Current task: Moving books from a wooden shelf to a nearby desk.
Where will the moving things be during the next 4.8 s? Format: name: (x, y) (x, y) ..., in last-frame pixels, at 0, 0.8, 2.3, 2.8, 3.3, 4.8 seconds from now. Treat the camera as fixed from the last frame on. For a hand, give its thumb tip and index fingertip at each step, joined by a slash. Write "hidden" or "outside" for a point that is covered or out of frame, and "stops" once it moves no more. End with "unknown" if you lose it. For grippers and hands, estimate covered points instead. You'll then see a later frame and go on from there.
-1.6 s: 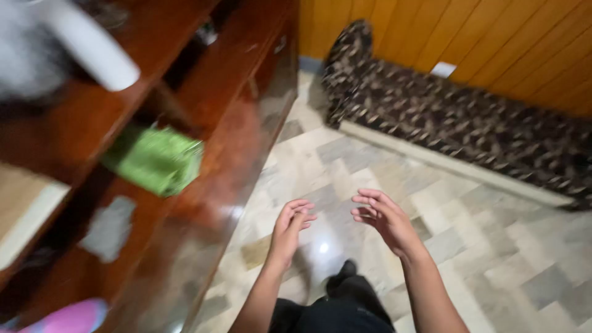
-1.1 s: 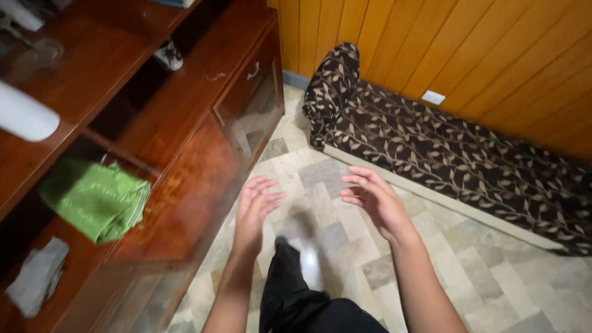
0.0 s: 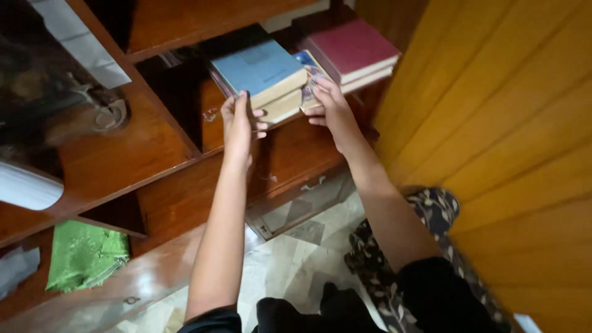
light blue book: (256, 67) (262, 66) outside outside outside outside
left hand: (242, 91)/(238, 98) (248, 98)/(239, 95) outside outside outside outside
right hand: (317, 89)/(318, 80) (296, 74)/(294, 58) outside outside outside outside

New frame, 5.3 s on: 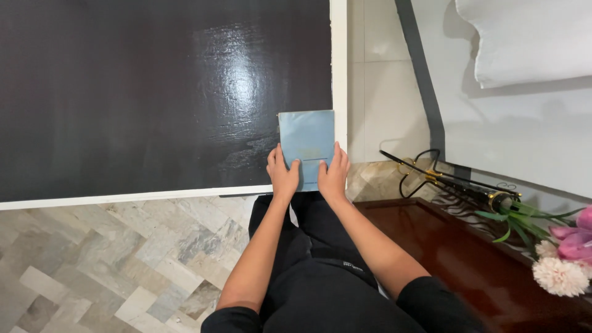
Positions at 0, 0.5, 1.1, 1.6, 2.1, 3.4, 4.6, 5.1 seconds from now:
light blue book: (307, 149) (309, 141) outside stops
left hand: (298, 161)/(280, 144) (299, 157)/(279, 133) (303, 182)/(336, 174) outside outside outside outside outside
right hand: (322, 163)/(336, 142) (322, 158)/(338, 136) (448, 219)/(416, 190) outside outside outside outside outside

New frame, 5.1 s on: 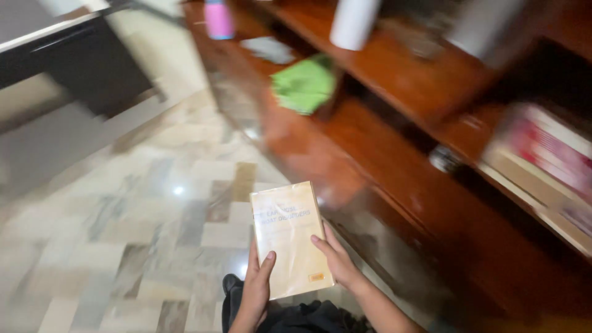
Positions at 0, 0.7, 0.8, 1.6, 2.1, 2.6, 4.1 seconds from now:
yellow nursing book: (291, 240) (71, 162) (60, 141) outside outside (12, 4) outside
left hand: (272, 256)/(262, 235) (94, 192)/(84, 181) (85, 173)/(74, 162) (15, 37)/(0, 36) (41, 33)/(25, 32) (38, 31)/(18, 31) (94, 65)/(109, 61)
right hand: (316, 241)/(314, 221) (146, 163)/(147, 158) (136, 145)/(136, 143) (58, 34)/(64, 26) (55, 24)/(65, 13) (47, 29)/(61, 17) (104, 82)/(119, 75)

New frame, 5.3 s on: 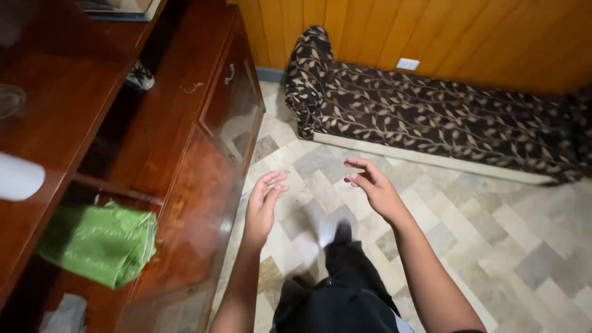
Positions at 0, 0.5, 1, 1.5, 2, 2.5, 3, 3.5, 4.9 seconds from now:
red and white paperback: hidden outside outside (135, 8) (237, 111) (277, 225) (269, 304) outside outside
left hand: (278, 186)/(279, 171) (243, 64)/(232, 50) outside outside (252, 78)/(225, 93) (319, 214)/(310, 241) (317, 326)/outside outside outside
right hand: (351, 176)/(348, 159) (310, 34)/(302, 21) outside outside (245, 58)/(223, 62) (275, 186)/(260, 205) (256, 298)/(248, 312) outside outside

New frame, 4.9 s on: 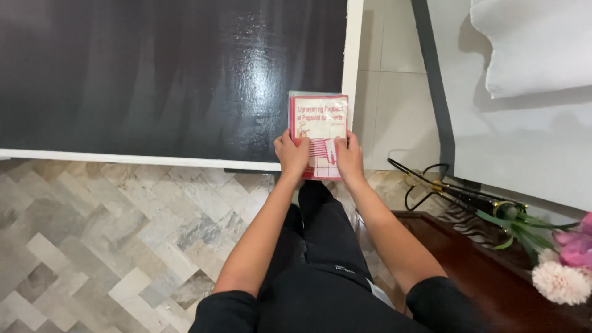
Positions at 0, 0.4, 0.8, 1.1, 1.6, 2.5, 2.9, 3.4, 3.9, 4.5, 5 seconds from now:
red and white paperback: (319, 136) (318, 138) (366, 153) stops
left hand: (308, 141)/(290, 131) (309, 150)/(290, 133) (332, 196)/(324, 165) (378, 316)/(391, 289) outside outside outside outside outside outside outside
right hand: (336, 138)/(341, 132) (334, 148)/(346, 135) (373, 186)/(390, 170) (395, 301)/(407, 291) outside outside outside outside outside outside outside

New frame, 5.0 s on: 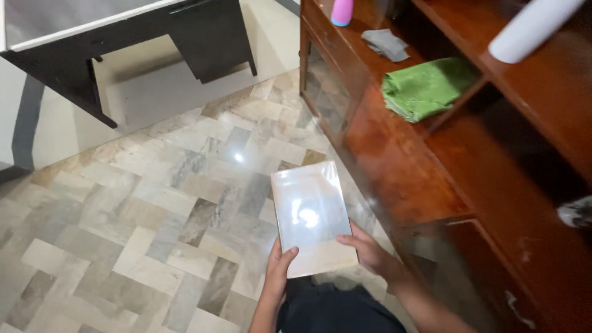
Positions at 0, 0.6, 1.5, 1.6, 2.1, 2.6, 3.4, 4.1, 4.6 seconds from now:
cream and grey nutrition textbook: (314, 219) (265, 142) (209, 17) (206, 5) outside outside outside outside outside
left hand: (295, 251)/(292, 230) (237, 147)/(239, 137) (189, 11)/(182, 10) outside outside outside outside outside outside
right hand: (342, 240)/(331, 219) (276, 137)/(272, 131) outside outside outside outside outside outside outside

